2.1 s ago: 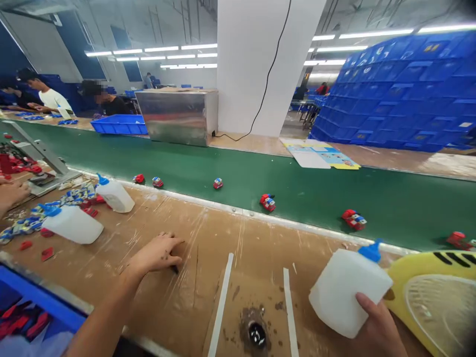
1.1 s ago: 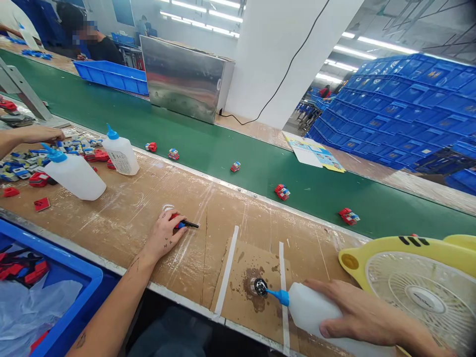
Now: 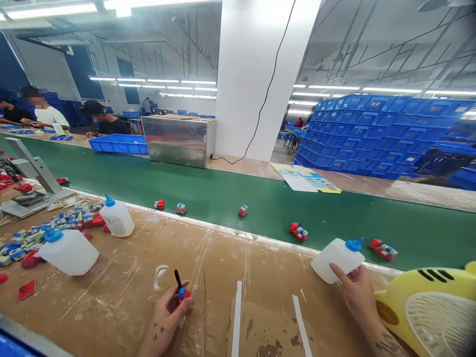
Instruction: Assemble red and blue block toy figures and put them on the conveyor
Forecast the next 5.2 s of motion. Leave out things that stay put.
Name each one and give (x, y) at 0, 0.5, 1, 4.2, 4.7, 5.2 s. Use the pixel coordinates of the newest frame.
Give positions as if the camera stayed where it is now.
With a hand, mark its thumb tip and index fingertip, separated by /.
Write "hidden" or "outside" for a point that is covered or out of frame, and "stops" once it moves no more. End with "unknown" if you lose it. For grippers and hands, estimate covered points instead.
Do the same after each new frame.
red and blue block toy body: (243, 210) (243, 210) (278, 258) hidden hidden (321, 231)
red and blue block piece with black rod: (182, 292) (189, 293) (198, 295) hidden hidden (315, 227)
right hand: (332, 262)/(342, 253) (258, 218)/(252, 214) (270, 246)/(266, 244) unknown

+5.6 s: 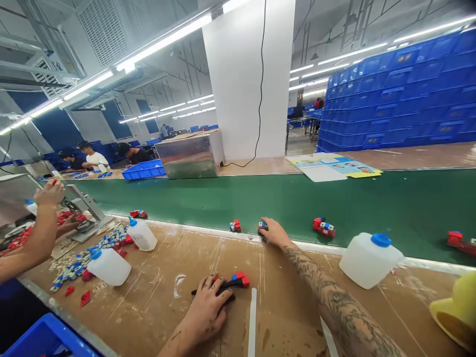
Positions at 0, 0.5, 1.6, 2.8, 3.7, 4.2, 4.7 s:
red and blue block toy body: (263, 229) (305, 288) (319, 325) (323, 326) (322, 324) (289, 274) (260, 229)
red and blue block toy body: (235, 226) (235, 226) (235, 226) (235, 226) (235, 226) (235, 226) (298, 235)
red and blue block piece with black rod: (216, 285) (210, 313) (250, 325) outside (320, 318) (289, 259) (263, 215)
red and blue block piece with black rod: (238, 281) (253, 278) stops
left hand: (219, 310)/(234, 295) (208, 337)/(214, 309) (226, 317)/(223, 306) outside (289, 333)/(284, 307) (296, 280)/(277, 261) (266, 221)/(261, 218)
right hand: (258, 222)/(261, 219) (306, 283)/(295, 275) (348, 352)/(321, 311) (334, 344)/(321, 312) (333, 347)/(313, 309) (290, 285)/(287, 268) (295, 236)/(297, 224)

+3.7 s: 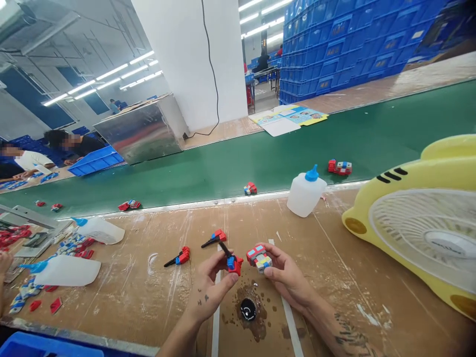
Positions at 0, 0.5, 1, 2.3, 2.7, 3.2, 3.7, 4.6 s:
red and blue block toy body: (259, 258) (223, 227) (218, 194) (244, 187) stops
red and blue block toy body: (251, 188) (251, 188) (254, 188) (266, 248) (269, 244) (266, 244) (259, 255) (243, 195)
red and blue block piece with black rod: (233, 263) (210, 219) (218, 180) (241, 185) stops
red and blue block piece with black rod: (216, 237) (216, 237) (216, 237) (218, 241) (225, 284) (236, 323) (232, 260) (242, 182)
left hand: (236, 273)/(234, 254) (240, 230)/(228, 219) (227, 185)/(223, 183) (217, 253)/(222, 253) (221, 286)/(236, 279) (237, 326)/(249, 330) (238, 274)/(237, 256) (244, 184)/(239, 180)
right hand: (265, 272)/(257, 248) (236, 236)/(231, 223) (249, 192)/(252, 181) (269, 256)/(261, 239) (273, 253)/(267, 237) (270, 254)/(265, 237) (263, 272)/(256, 243) (245, 233)/(246, 222)

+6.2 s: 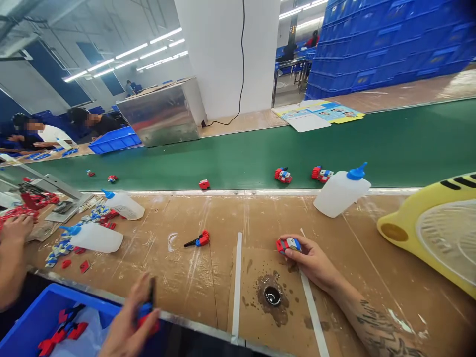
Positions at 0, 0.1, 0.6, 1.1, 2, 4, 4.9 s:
red and blue block toy body: (289, 245) (294, 247) (304, 244) (311, 251) (306, 252) (354, 174) (354, 174)
red and blue block toy body: (205, 184) (205, 184) (205, 184) (205, 184) (205, 184) (272, 233) (280, 252)
red and blue block piece with black rod: (201, 239) (201, 239) (201, 239) (201, 239) (201, 239) (213, 231) (205, 238)
red and blue block piece with black rod: hidden (194, 286) (219, 292) (297, 303) (295, 253) (359, 172) (359, 172)
right hand: (287, 250)/(283, 240) (287, 250)/(283, 239) (304, 239)/(289, 235) (303, 264)/(291, 241) (296, 268)/(287, 240) (277, 247)/(277, 229) (297, 260)/(290, 245)

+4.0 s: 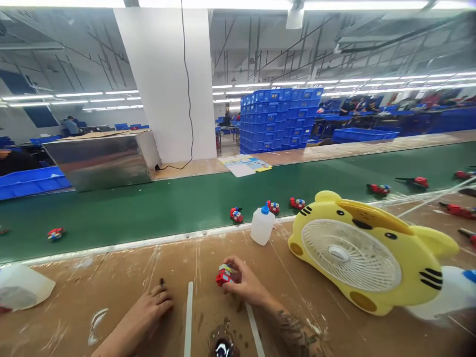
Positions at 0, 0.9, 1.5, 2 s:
red and blue block toy body: (226, 275) (237, 292) (231, 292) (229, 296)
red and blue block piece with black rod: (161, 287) (151, 299) (219, 353) (212, 319)
left hand: (162, 314)/(173, 311) (162, 301)/(163, 301) outside (209, 335)/(212, 314)
right hand: (223, 287)/(223, 268) (239, 295)/(234, 281) (238, 299)/(230, 279) (238, 305)/(234, 278)

